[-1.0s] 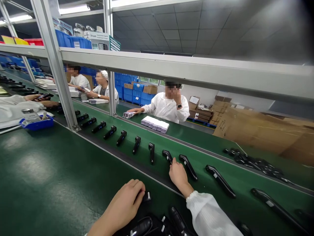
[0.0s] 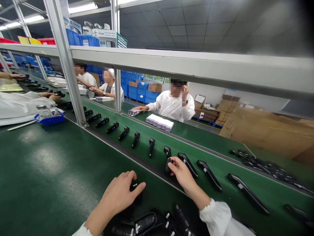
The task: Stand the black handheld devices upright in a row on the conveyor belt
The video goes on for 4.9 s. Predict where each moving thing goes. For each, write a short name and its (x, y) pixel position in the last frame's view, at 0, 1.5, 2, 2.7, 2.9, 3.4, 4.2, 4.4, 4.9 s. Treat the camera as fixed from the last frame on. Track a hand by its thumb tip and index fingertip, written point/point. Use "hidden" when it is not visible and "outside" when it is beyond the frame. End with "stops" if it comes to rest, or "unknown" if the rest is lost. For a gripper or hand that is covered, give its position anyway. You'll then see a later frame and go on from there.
black plastic device cover: (133, 187) (168, 163) (179, 159) hidden hidden hidden hidden hidden hidden
black plastic device cover: hidden (127, 210) (131, 186) (145, 180) (151, 179) (184, 177) (189, 164) hidden hidden
black plastic device cover: hidden hidden hidden hidden hidden hidden (182, 180) (181, 173) (181, 164)
left hand: (143, 182)/(136, 183) (129, 214)/(140, 195) (132, 189)/(136, 180) (146, 183)/(145, 180) (153, 183)/(152, 179) (185, 182)/(181, 180) (180, 184)/(179, 188) (185, 178)/(181, 180) unknown
right hand: (168, 163)/(167, 162) (165, 166)/(163, 159) (181, 162)/(180, 160) (209, 169)/(210, 169) (208, 166)/(209, 162) (187, 184)/(186, 179) (190, 167)/(191, 158) (186, 167)/(181, 166) (181, 167)/(180, 162)

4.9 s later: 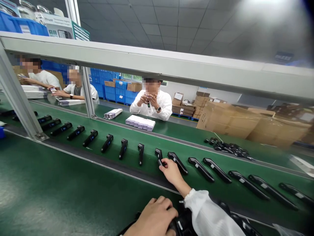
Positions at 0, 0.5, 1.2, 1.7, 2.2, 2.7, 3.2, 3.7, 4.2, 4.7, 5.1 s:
black plastic device cover: hidden hidden (164, 178) (165, 162) hidden hidden hidden hidden hidden hidden hidden
black plastic device cover: hidden (169, 215) (154, 216) (151, 191) (153, 186) (160, 167) (164, 162) hidden hidden hidden hidden
black plastic device cover: hidden hidden hidden hidden hidden hidden (163, 206) (149, 178) (158, 169) (167, 167) hidden
black plastic device cover: hidden hidden hidden hidden hidden hidden hidden hidden hidden (139, 196) (147, 175)
right hand: (162, 167)/(160, 162) (168, 165)/(169, 158) (170, 185)/(167, 188) (169, 169)/(167, 158) (167, 172)/(161, 163) (159, 169)/(157, 164) (166, 164)/(166, 160) (151, 178)/(147, 176) (158, 168)/(157, 167) (168, 170)/(167, 164) (175, 167)/(173, 163)

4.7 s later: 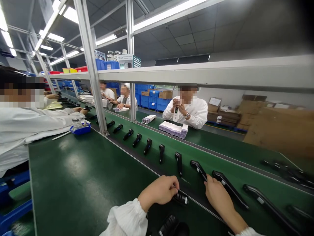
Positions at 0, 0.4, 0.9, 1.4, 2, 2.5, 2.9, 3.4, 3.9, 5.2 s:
black plastic device cover: (180, 197) (187, 179) (198, 186) (206, 176) hidden hidden hidden hidden hidden hidden
black plastic device cover: hidden hidden hidden (189, 219) (190, 179) (201, 174) (206, 173) hidden hidden hidden
black plastic device cover: hidden hidden hidden hidden (197, 195) (198, 197) (195, 192) (197, 196) (182, 212) hidden
left hand: (178, 191)/(179, 193) (187, 178)/(185, 180) (202, 190)/(200, 189) (188, 232)/(193, 219) (191, 176)/(184, 183) (194, 185)/(196, 184) (189, 191)/(191, 198) (193, 193)/(186, 199) (172, 209)/(170, 207) (177, 220)/(175, 207)
right hand: (207, 182)/(206, 176) (216, 182)/(214, 177) (201, 183)/(197, 177) (207, 180)/(205, 171) (206, 178)/(203, 174) (199, 173)/(197, 168) (208, 179)/(207, 169) (194, 200)/(186, 191) (178, 214)/(179, 205) (226, 184)/(224, 179)

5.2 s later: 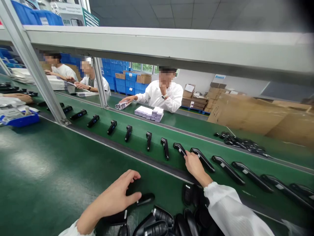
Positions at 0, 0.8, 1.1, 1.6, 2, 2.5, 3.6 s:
black plastic device cover: (146, 199) (172, 163) (181, 154) hidden hidden hidden hidden
black plastic device cover: (116, 218) (114, 222) (126, 192) (158, 163) (183, 164) (184, 152) hidden
left hand: (139, 193)/(140, 183) (109, 222)/(121, 210) (124, 190)/(130, 187) (160, 164)/(157, 163) (186, 165)/(185, 164) (186, 193)/(191, 188) (196, 203)/(206, 188)
right hand: (186, 155)/(186, 151) (171, 166)/(168, 159) (185, 159)/(185, 150) (186, 159)/(187, 151) (188, 161)/(184, 155) (184, 155)/(183, 149) (173, 151)/(171, 145)

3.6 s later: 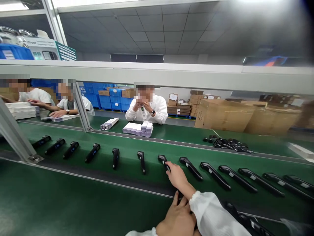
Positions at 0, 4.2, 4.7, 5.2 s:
black plastic device cover: hidden hidden (142, 193) (156, 167)

